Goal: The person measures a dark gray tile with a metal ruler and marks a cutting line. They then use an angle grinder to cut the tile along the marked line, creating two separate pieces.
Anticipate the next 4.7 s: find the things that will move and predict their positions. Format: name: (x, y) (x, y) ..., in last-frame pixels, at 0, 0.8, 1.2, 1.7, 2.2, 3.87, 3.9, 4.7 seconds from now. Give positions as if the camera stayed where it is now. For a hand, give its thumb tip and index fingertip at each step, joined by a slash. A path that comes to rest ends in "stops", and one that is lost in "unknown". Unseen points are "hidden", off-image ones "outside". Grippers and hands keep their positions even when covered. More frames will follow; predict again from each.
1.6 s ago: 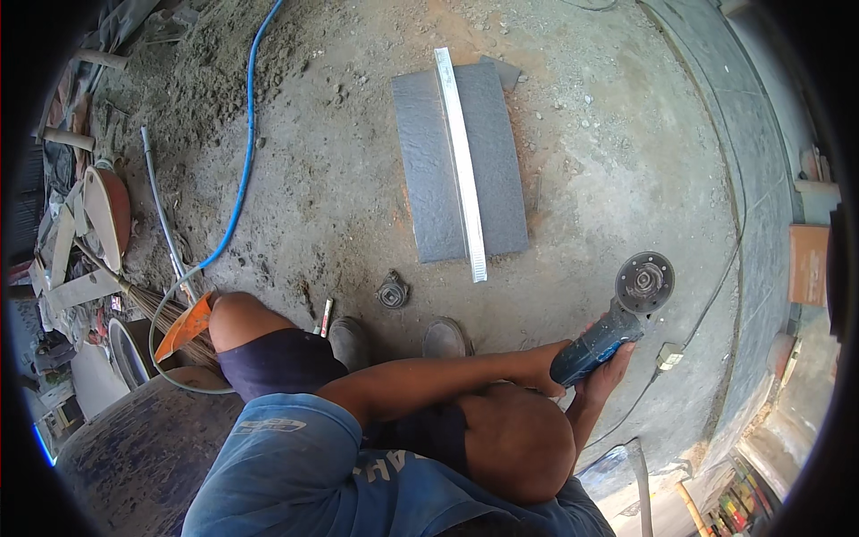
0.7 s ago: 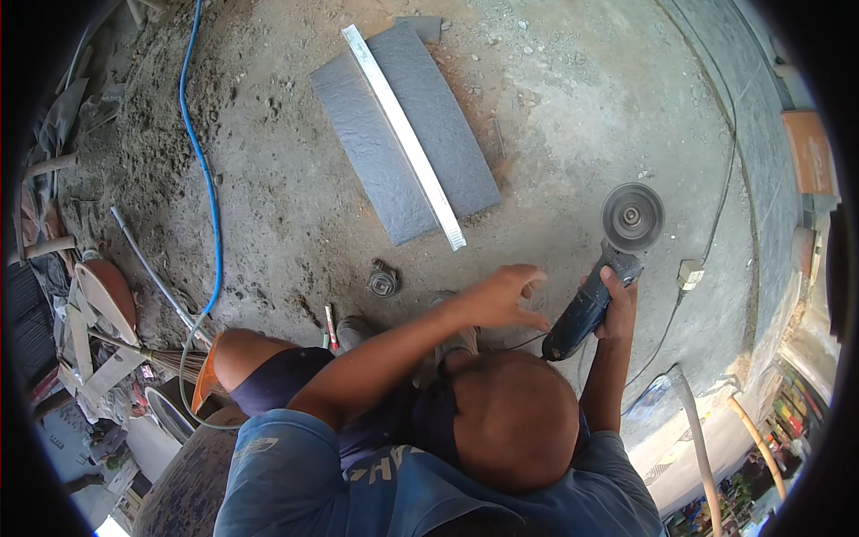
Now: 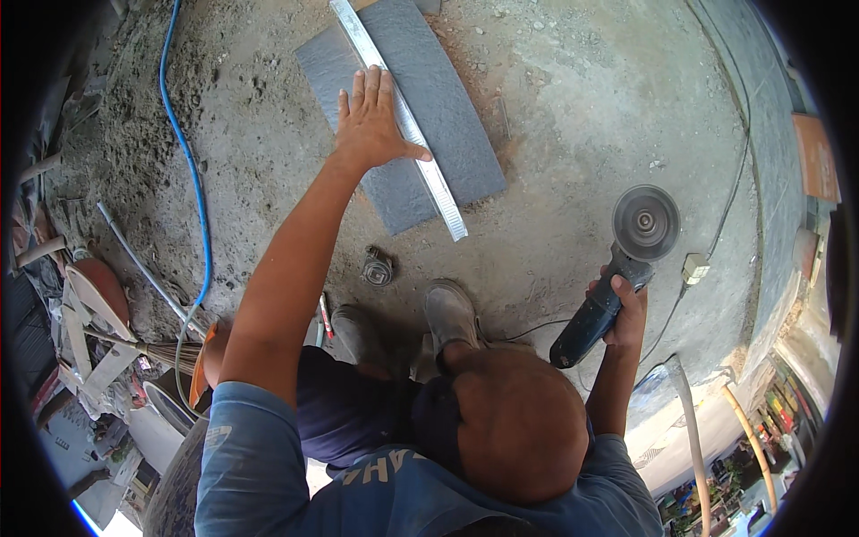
blue angle grinder: (619, 283) (617, 275) (611, 268) (610, 266) (605, 257) (535, 257) stops
right hand: (616, 277)/(615, 261) (615, 271)/(612, 257) (607, 264)/(605, 248) (605, 261)/(604, 246) (599, 258)/(598, 239) (516, 269)/(538, 208) stops

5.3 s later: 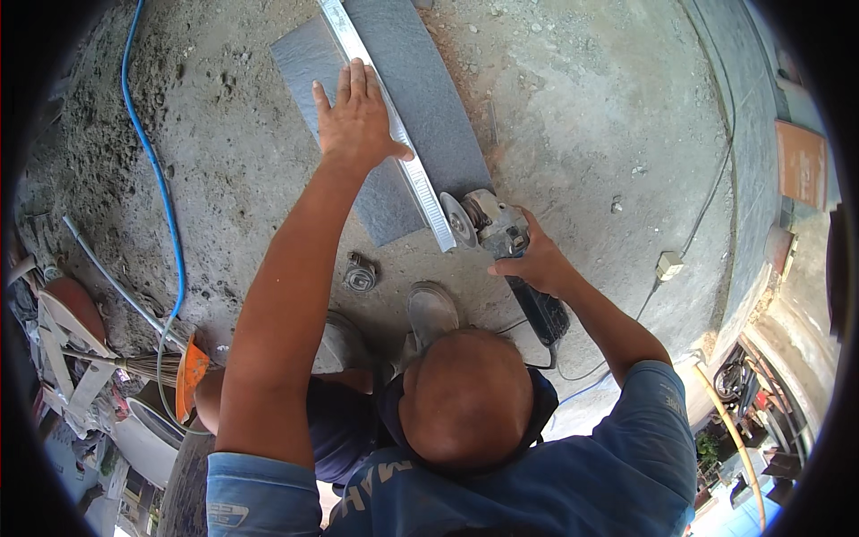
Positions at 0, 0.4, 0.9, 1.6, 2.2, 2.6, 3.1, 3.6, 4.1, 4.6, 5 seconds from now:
blue angle grinder: (514, 258) (508, 238) (495, 202) (477, 161) (459, 120) (449, 95) (431, 62) (411, 31) (475, 32) (605, 260) (619, 269)
long silver metal ruler: (396, 125) (395, 121) hidden hidden hidden hidden (386, 105) (387, 107) (388, 110) (353, 112) (191, 217)
right hand: (494, 272)/(520, 208) (485, 248)/(513, 187) (469, 212)/(505, 157) (448, 169)/(491, 115) (428, 126)/(473, 76) (414, 99)/(460, 53) (394, 65)/(445, 20) (371, 33)/outside (438, 18)/outside (598, 254)/(617, 218) (618, 260)/(624, 235)

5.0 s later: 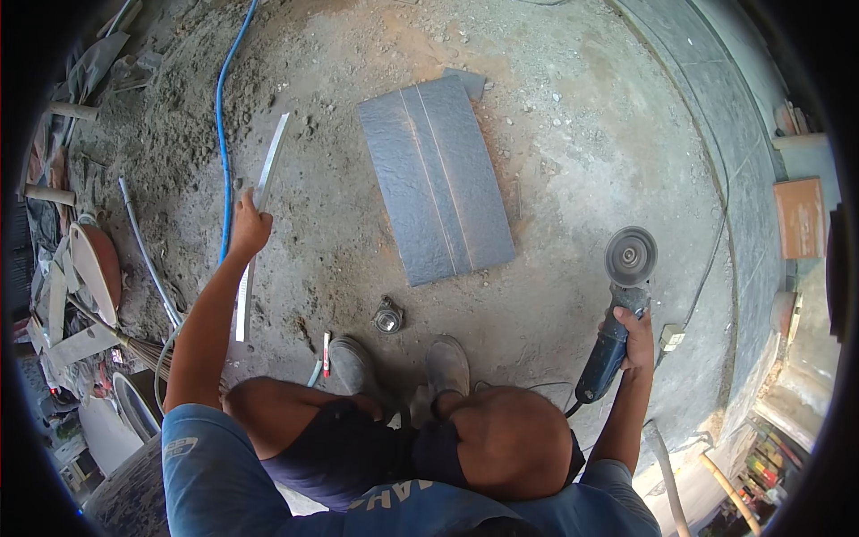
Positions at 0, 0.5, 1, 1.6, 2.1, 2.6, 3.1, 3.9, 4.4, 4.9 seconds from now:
blue angle grinder: (619, 320) (642, 278) (675, 226) (536, 172) (545, 177) (555, 160) (493, 167) (587, 210) (591, 215) (556, 204)
long silver metal ruler: (252, 224) (277, 242) stops
left hand: (262, 214)/(249, 187) (282, 247)/(271, 235) (308, 236)/(294, 210) (543, 259)/(538, 250) (571, 259)/(557, 226) (578, 245)/(538, 197) (516, 161)/(511, 148) (451, 293)/(433, 230) (435, 266)/(429, 223) (458, 271)/(446, 223)
right hand: (617, 308)/(624, 292) (632, 261)/(645, 252) (668, 192)/(670, 204) (545, 150)/(510, 154) (529, 206)/(518, 177) (518, 212)/(540, 159) (480, 229)/(481, 164) (546, 257)/(569, 220) (555, 263)/(575, 227) (532, 254)/(550, 216)

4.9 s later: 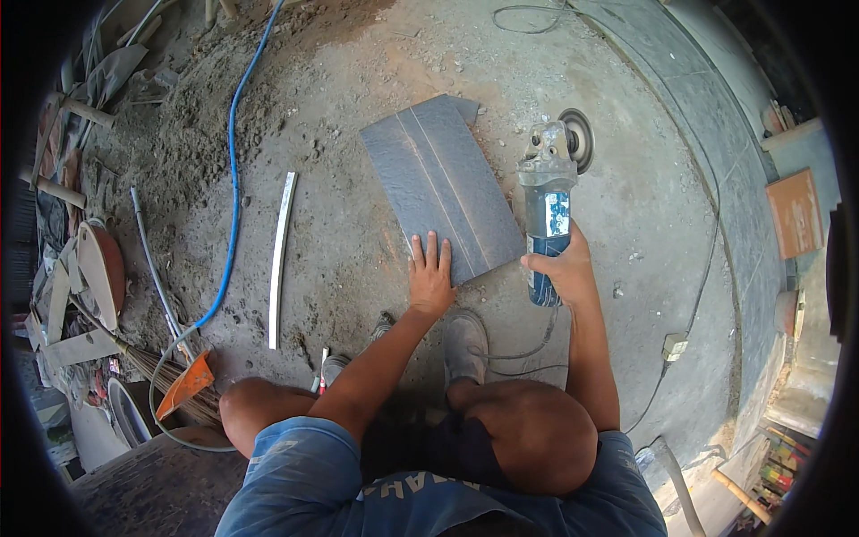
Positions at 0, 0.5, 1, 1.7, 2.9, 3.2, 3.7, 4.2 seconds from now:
blue angle grinder: (548, 209) (431, 158) (400, 137) (405, 136) (395, 139) stops
left hand: (457, 288)/(445, 240) (436, 148)/(412, 148) (417, 133)/(391, 127) (419, 131)/(396, 126) (407, 130)/(393, 128) (408, 126)/(394, 125) stops
right hand: (527, 257)/(542, 223) (433, 198)/(455, 170) (399, 169)/(422, 151) (402, 172)/(421, 152) (397, 169)/(416, 153) stops

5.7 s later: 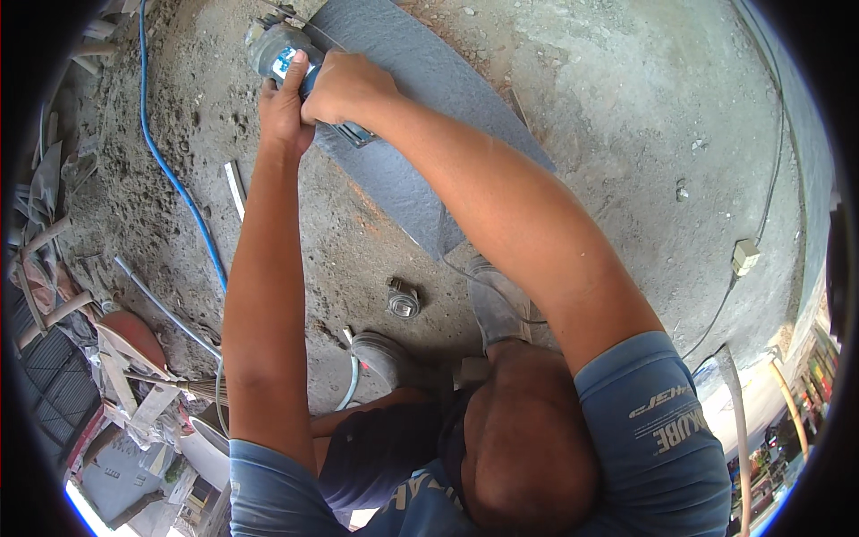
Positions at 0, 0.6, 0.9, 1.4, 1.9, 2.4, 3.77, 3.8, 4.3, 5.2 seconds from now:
blue angle grinder: (295, 71) (294, 70) (295, 69) (302, 70) (309, 68) (309, 69) (316, 70) (315, 70) (315, 71) (320, 76)
left hand: (297, 56)/(298, 59) (295, 55)/(296, 60) (297, 55)/(298, 60) (296, 55)/(301, 58) (302, 56)/(306, 58) (304, 54)/(307, 60) (314, 58)/(306, 62) (315, 58)/(306, 61) (312, 58)/(311, 61) (319, 62)/(313, 65)

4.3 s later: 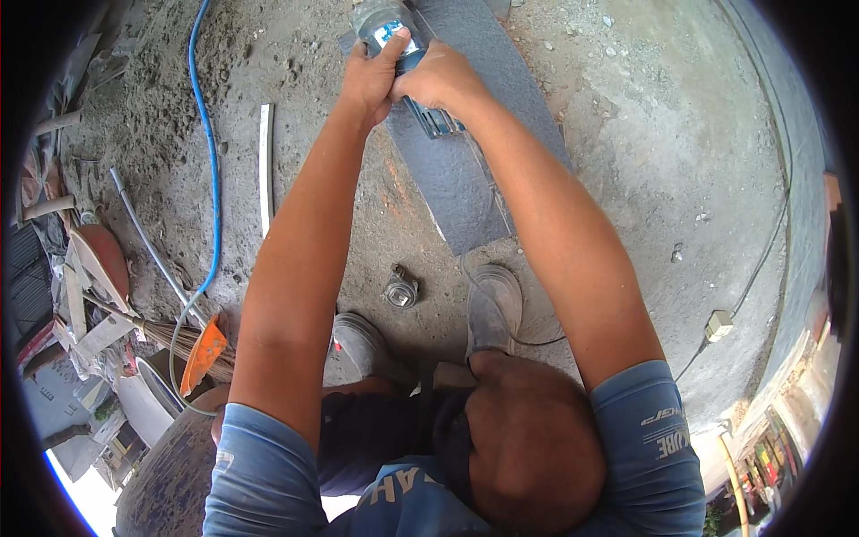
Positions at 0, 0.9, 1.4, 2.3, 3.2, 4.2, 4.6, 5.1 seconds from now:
blue angle grinder: (399, 44) (402, 50) (408, 55) (399, 58) (402, 59) (410, 69) stops
left hand: (404, 32)/(394, 35) (411, 38)/(394, 39) (420, 43)/(399, 42) (404, 42)/(398, 46) (432, 173)/(385, 141) stops
right hand: (401, 99)/(429, 64) (406, 105)/(436, 72) (413, 110)/(440, 77) (405, 112)/(432, 78) (396, 111)/(429, 77) (405, 120)/(441, 82) (403, 120)/(440, 82) (406, 126)/(438, 90)

